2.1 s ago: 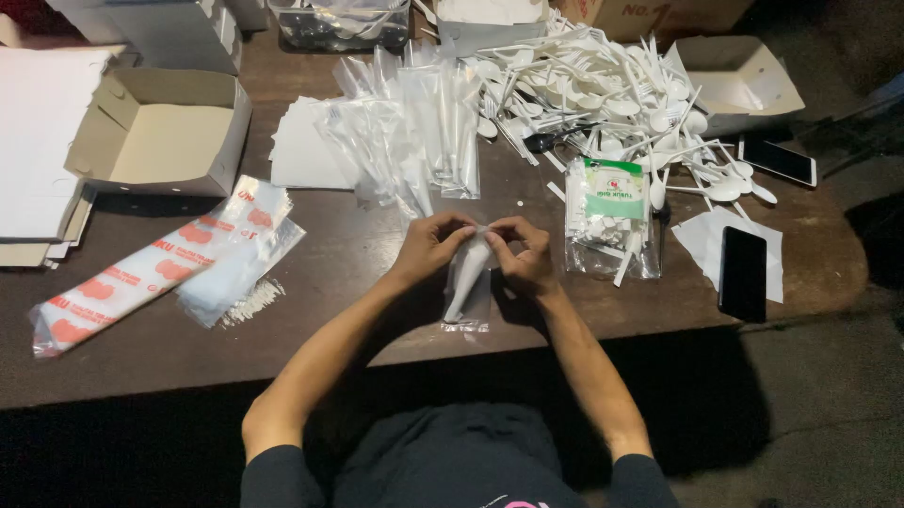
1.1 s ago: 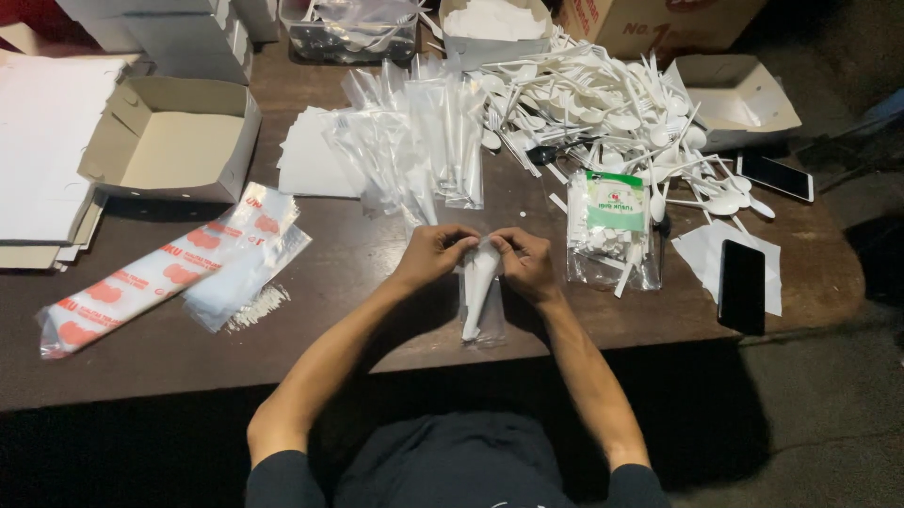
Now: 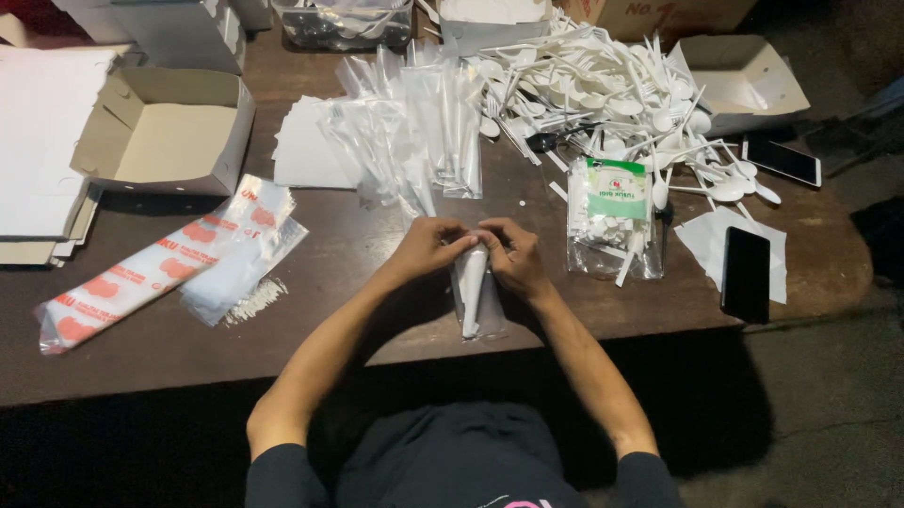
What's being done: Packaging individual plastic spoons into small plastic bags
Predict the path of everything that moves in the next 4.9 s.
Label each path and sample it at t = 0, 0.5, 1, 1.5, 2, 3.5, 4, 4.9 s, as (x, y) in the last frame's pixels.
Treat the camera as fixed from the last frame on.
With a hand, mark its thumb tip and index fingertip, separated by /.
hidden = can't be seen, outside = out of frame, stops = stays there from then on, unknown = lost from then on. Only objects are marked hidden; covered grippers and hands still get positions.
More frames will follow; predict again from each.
clear bag with napkin-wrapped cutlery: (475, 285) (466, 243) (468, 240) (469, 243) (469, 238) (467, 238) (457, 233) (450, 245)
left hand: (475, 239)/(474, 234) (456, 211)/(450, 211) (461, 216)/(455, 216) (458, 214)/(451, 215) (460, 214)/(456, 216) (461, 212)/(454, 210) (436, 193)/(433, 195) (445, 201)/(436, 200)
right hand: (482, 232)/(480, 225) (450, 254)/(463, 214) (462, 241)/(463, 223) (454, 250)/(462, 223) (464, 236)/(473, 242) (471, 233)/(473, 238) (456, 249)/(461, 217) (445, 266)/(458, 222)

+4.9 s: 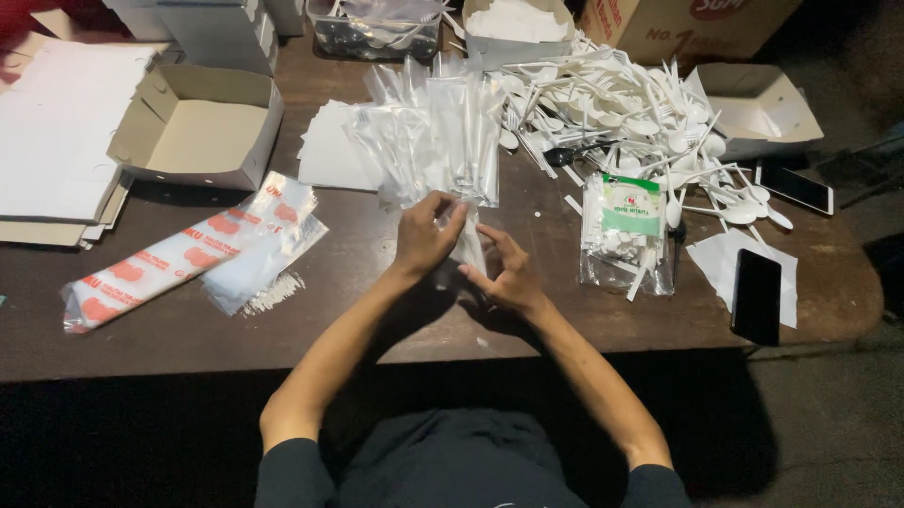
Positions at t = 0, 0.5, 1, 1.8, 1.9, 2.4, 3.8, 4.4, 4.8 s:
clear bag with napkin-wrapped cutlery: (468, 250) (465, 251) (436, 191) hidden hidden hidden hidden hidden hidden
left hand: (465, 206)/(456, 205) (465, 204)/(455, 199) (429, 221)/(422, 195) (439, 225)/(434, 211) (439, 225)/(433, 220) (438, 233)/(432, 227) (435, 233)/(421, 205) (545, 233)/(542, 227) (626, 265)/(629, 239)
right hand: (461, 270)/(477, 228) (460, 258)/(468, 238) (453, 188)/(458, 170) (408, 100)/(420, 91) (413, 91)/(423, 79) (427, 197)/(441, 183) (409, 91)/(421, 83) (638, 172)/(642, 175) (665, 209)/(689, 201)

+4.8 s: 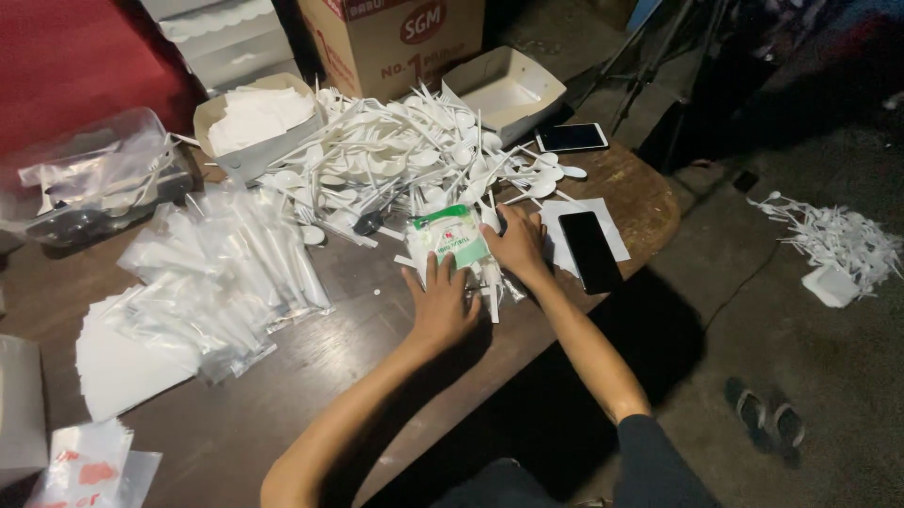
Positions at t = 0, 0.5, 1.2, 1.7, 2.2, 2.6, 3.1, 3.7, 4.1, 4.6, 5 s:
white plastic spoon: (494, 217) (509, 211) (327, 335) (320, 397) (327, 399) (327, 399) (327, 399) (327, 399) (327, 399) (319, 392) (321, 390)
white plastic fork: hidden hidden hidden hidden hidden hidden hidden (364, 280) (347, 349) (324, 375) (327, 378)
left hand: (477, 300)/(467, 273) (472, 298)/(463, 270) (341, 341)/(335, 340) (332, 400)/(324, 391) (342, 338)/(335, 335) (366, 268)/(361, 252) (372, 249)/(366, 245) (370, 323)/(368, 310) (355, 388)/(355, 372) (302, 365)/(291, 355) (307, 375)/(292, 349)
right hand: (482, 227)/(498, 207) (505, 213)/(511, 205) (325, 307)/(337, 311) (311, 371)/(302, 350) (342, 303)/(347, 291) (379, 255)/(381, 252) (379, 262)/(381, 263) (350, 273)/(359, 259) (331, 331)/(325, 308) (327, 389)/(320, 382) (323, 401)/(324, 391)

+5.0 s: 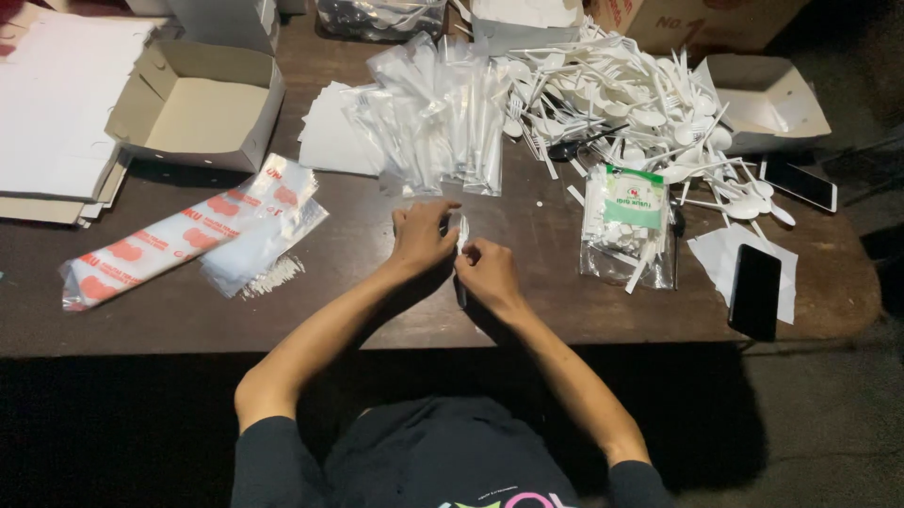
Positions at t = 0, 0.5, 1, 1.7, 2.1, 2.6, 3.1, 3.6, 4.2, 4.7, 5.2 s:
white paper napkin: hidden hidden hidden hidden hidden (333, 128) (338, 129) (396, 162) (481, 212) (504, 254) (495, 252)
white paper napkin: hidden hidden hidden hidden hidden (336, 133) (341, 134) (398, 166) (479, 213) (499, 256) (480, 242)
left hand: (458, 231)/(459, 204) (454, 230)/(454, 207) (455, 227)/(449, 202) (375, 188)/(371, 185) (309, 155)/(297, 145) (307, 142)/(306, 139) (312, 115)/(310, 111) (392, 119)/(389, 112) (447, 194)/(444, 167) (469, 216)/(470, 205) (444, 196)/(447, 186)
right hand: (461, 257)/(463, 252) (466, 252)/(466, 245) (463, 249)/(467, 247) (422, 210)/(431, 205) (381, 200)/(390, 198) (388, 193)/(396, 191) (380, 195)/(392, 178) (417, 166)/(408, 154) (508, 197)/(522, 165) (529, 246)/(538, 215) (532, 244)/(534, 221)

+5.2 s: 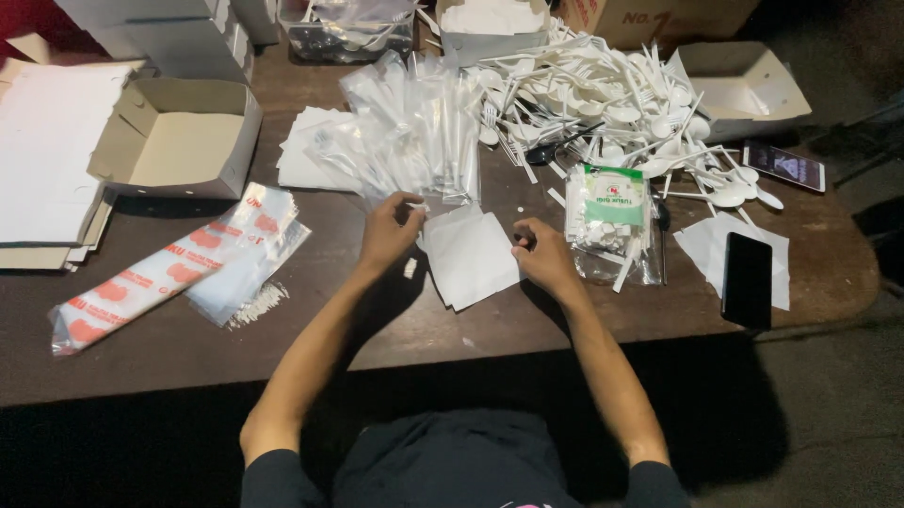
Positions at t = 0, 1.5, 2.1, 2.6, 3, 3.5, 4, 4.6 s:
white plastic spoon: (441, 267) (441, 267) (441, 267) (441, 267) (441, 267) (442, 267) (434, 253) (479, 237)
white plastic fork: (444, 266) (444, 266) (444, 266) (444, 266) (444, 266) (445, 268) (437, 250) (479, 234)
white paper napkin: (477, 261) (479, 255) (479, 248) (504, 255) (500, 249) (492, 253) (491, 249) (480, 273)
white paper napkin: (460, 253) (337, 144) (311, 161) stops
left hand: (419, 211)/(422, 201) (278, 146)/(279, 138) (291, 159)/(273, 149) (508, 254)/(502, 242) (496, 266)/(505, 254) (435, 235)/(421, 218) (411, 229)/(397, 226) (440, 227)/(430, 224)
right hand: (514, 250)/(514, 227) (486, 247)/(491, 243) (487, 244)/(493, 236) (580, 237)/(581, 242) (518, 264)/(525, 256) (513, 270)/(517, 263) (505, 273)/(513, 270) (513, 262)/(528, 239)

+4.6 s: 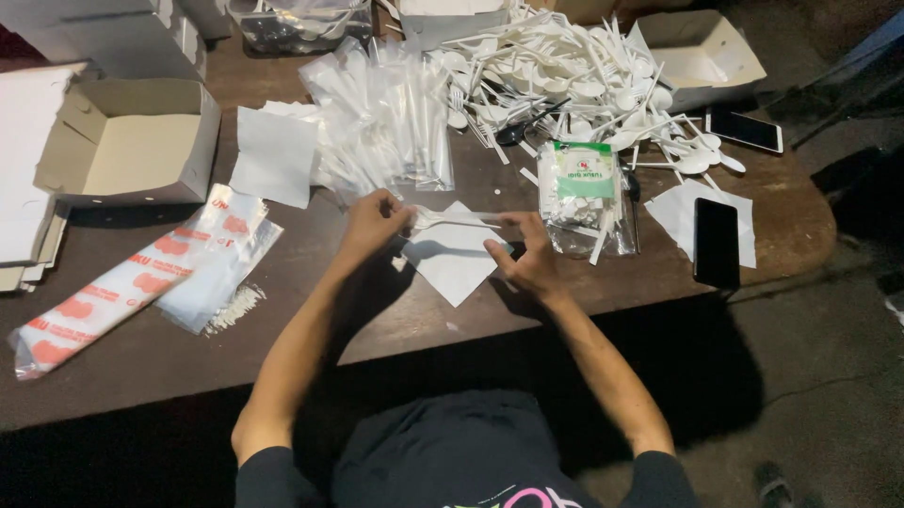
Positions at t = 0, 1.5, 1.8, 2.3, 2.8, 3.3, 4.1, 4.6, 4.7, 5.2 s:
white plastic spoon: (452, 220) (443, 254) (445, 253) (444, 246) (445, 250) (439, 250) (445, 252) (445, 253) (445, 252) (443, 259)
white plastic fork: (452, 217) (443, 253) (445, 252) (444, 244) (445, 249) (439, 249) (445, 250) (445, 251) (445, 250) (443, 257)
white paper napkin: (456, 255) (451, 257) (452, 257) (451, 266) stops
left hand: (413, 213)/(402, 211) (429, 239)/(415, 228) (443, 248)/(436, 245) (441, 251)/(434, 248) (437, 254)/(428, 250) (432, 268)/(432, 235) (434, 261)/(435, 248) (434, 262)/(438, 247) (433, 261)/(436, 248) (436, 275)/(434, 258)
right hand: (488, 242)/(500, 217) (463, 255)/(463, 250) (463, 254)/(465, 249) (459, 243)/(461, 231) (464, 256)/(459, 250) (462, 263)/(461, 255) (467, 261)/(457, 249) (461, 264)/(459, 255) (456, 262)/(457, 255) (457, 254)/(457, 252)

